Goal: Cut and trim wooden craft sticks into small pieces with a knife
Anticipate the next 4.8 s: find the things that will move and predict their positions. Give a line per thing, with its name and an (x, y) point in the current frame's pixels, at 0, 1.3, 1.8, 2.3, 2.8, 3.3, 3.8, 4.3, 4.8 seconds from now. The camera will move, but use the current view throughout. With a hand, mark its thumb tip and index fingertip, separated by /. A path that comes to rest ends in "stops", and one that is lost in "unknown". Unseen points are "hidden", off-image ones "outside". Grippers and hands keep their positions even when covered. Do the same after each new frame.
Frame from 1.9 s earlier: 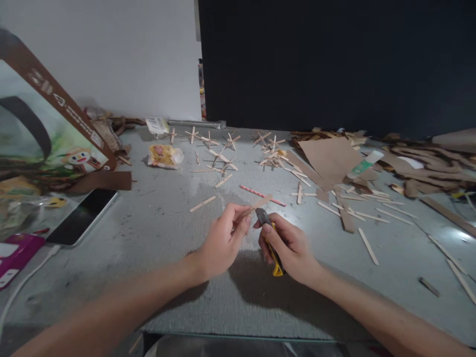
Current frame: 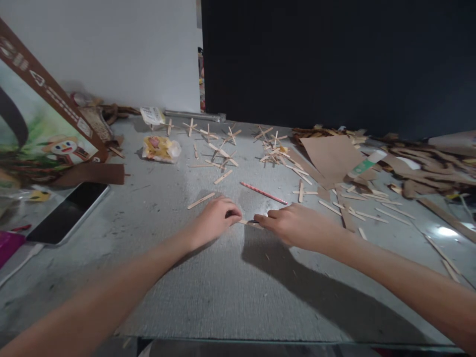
yellow and black utility knife: (266, 224) (262, 221) (282, 230) (286, 230) (265, 212) (258, 212) (255, 211) (272, 204) (287, 216)
wooden craft stick: (248, 222) (249, 224) (248, 225) (248, 223) (247, 222) (244, 219) (242, 218) (248, 213) (261, 208)
left hand: (241, 216)/(242, 222) (241, 220)/(241, 223) (241, 221)/(242, 225) (241, 222)/(241, 224) (240, 222)/(239, 224) (239, 221)/(238, 223) (243, 221)/(240, 226) (240, 220)/(239, 226) (253, 217)/(251, 222)
right hand: (277, 226)/(258, 221) (259, 224)/(266, 236) (256, 232)/(263, 236) (251, 233)/(259, 233) (252, 223)/(259, 220) (244, 221)/(251, 223) (246, 216)/(257, 221) (257, 205)/(262, 209) (264, 202)/(269, 208)

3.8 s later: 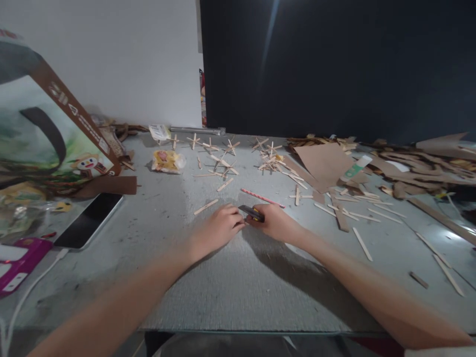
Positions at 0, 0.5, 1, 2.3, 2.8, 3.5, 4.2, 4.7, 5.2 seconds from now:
yellow and black utility knife: (257, 214) (271, 207) (284, 216) (274, 246) (275, 250) (269, 250) (268, 251) (268, 251) (271, 249)
wooden craft stick: (245, 221) (250, 216) (261, 210) (249, 208) (250, 210) (251, 206) stops
left hand: (245, 224)/(243, 229) (243, 223)/(242, 229) (254, 218)/(253, 223) (251, 216)/(249, 212) (247, 219)/(252, 223) (252, 212)/(251, 212) (251, 206)/(249, 220) (252, 206)/(248, 219) (252, 206)/(247, 216)
right hand: (249, 219)/(259, 223) (258, 209)/(263, 212) (263, 204)/(268, 210) (255, 223)/(265, 239) (253, 227)/(260, 240) (252, 219)/(253, 233) stops

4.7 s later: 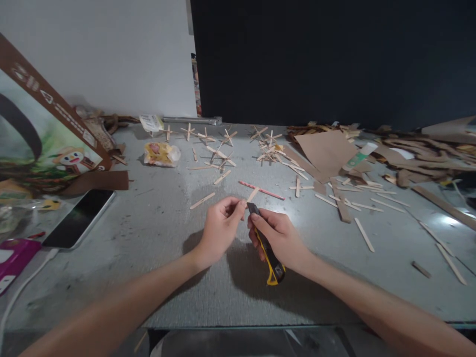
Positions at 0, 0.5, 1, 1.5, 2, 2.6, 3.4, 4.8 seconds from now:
yellow and black utility knife: (266, 247) (269, 245) (267, 247) (278, 223) (276, 223) (281, 218) (278, 246) (278, 248)
wooden craft stick: (248, 200) (249, 200) (248, 200) (256, 201) (262, 206) (253, 202) (251, 201) (251, 205)
left hand: (249, 200)/(245, 214) (248, 200)/(244, 211) (249, 201)/(244, 215) (249, 207)/(248, 207) (263, 213)/(258, 216) (260, 210)/(252, 212) (256, 207)/(248, 211) (249, 213)/(251, 222)
right hand: (248, 215)/(251, 229) (248, 215)/(253, 229) (248, 216)/(252, 230) (262, 205)/(262, 212) (255, 203)/(263, 217) (267, 194)/(269, 209) (254, 211)/(260, 231) (253, 209)/(255, 224)

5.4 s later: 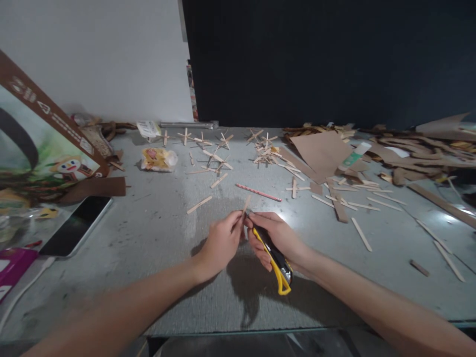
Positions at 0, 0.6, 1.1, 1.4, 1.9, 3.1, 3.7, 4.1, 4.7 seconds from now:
yellow and black utility knife: (271, 252) (275, 250) (273, 251) (272, 252) (271, 252) (272, 242) (273, 220) (262, 235) (266, 243)
wooden craft stick: (245, 209) (246, 208) (246, 208) (244, 209) (245, 209) (237, 202) (251, 206) (237, 199) (241, 202)
left hand: (243, 220)/(247, 228) (243, 220)/(248, 227) (243, 221)/(248, 227) (243, 223)/(245, 230) (244, 223)/(245, 230) (246, 207)/(244, 215) (254, 216)/(248, 212) (244, 205)/(237, 210) (247, 211)/(242, 212)
right hand: (245, 214)/(250, 227) (247, 212)/(251, 224) (246, 212)/(250, 226) (245, 213)/(249, 226) (244, 214)/(248, 227) (256, 202)/(257, 218) (247, 208)/(255, 218) (247, 214)/(254, 224) (245, 217)/(252, 229)

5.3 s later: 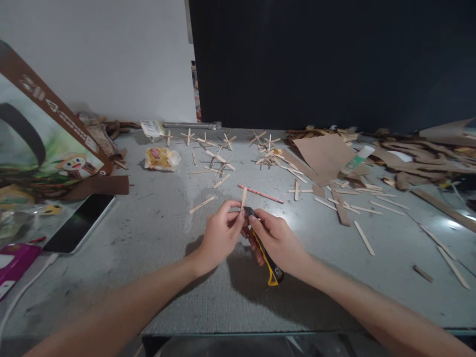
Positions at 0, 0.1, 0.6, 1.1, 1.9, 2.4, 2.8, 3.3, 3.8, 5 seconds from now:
yellow and black utility knife: (265, 248) (264, 248) (265, 245) (265, 244) (267, 249) (270, 247) (270, 213) (271, 215) (268, 214) (257, 226)
wooden craft stick: (243, 202) (243, 202) (243, 203) (242, 203) (243, 204) (243, 207) (240, 220) stops
left hand: (249, 212)/(244, 212) (249, 211)/(244, 213) (248, 213)/(244, 214) (250, 211)/(243, 213) (246, 214)/(245, 217) (242, 215)/(243, 211) (235, 218)/(235, 224) (237, 218)/(241, 213) (244, 229)/(242, 221) (246, 226)/(243, 222)
right hand: (246, 218)/(253, 232) (246, 218)/(253, 233) (248, 221)/(251, 232) (248, 219)/(252, 231) (246, 220)/(252, 233) (249, 221)/(251, 231) (259, 210)/(263, 217) (259, 213)/(261, 220) (263, 214)/(266, 223) (258, 224)/(252, 231)

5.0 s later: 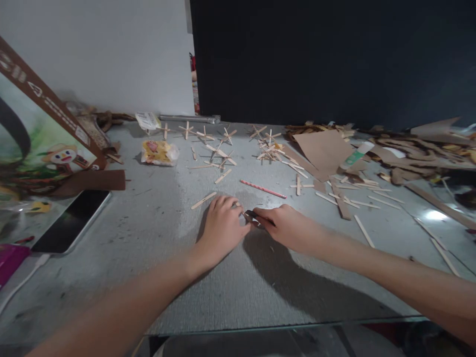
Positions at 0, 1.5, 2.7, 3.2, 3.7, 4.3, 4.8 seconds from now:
yellow and black utility knife: (260, 221) (251, 214) (265, 210) (267, 208) (273, 204) (275, 205) (265, 224)
wooden craft stick: (243, 212) (243, 212) (245, 210) (250, 207) (253, 200) (252, 199) (240, 191)
left hand: (249, 222)/(246, 217) (250, 224)/(241, 205) (245, 222)/(247, 196) (247, 213)/(247, 203) (260, 209)/(253, 212) (258, 208)/(251, 205) (247, 199)/(239, 199)
right hand: (261, 219)/(256, 226) (257, 218)/(255, 221) (246, 216)/(252, 213) (244, 206)/(254, 208) (254, 193)/(262, 207) (259, 193)/(263, 203) (253, 209)/(257, 219)

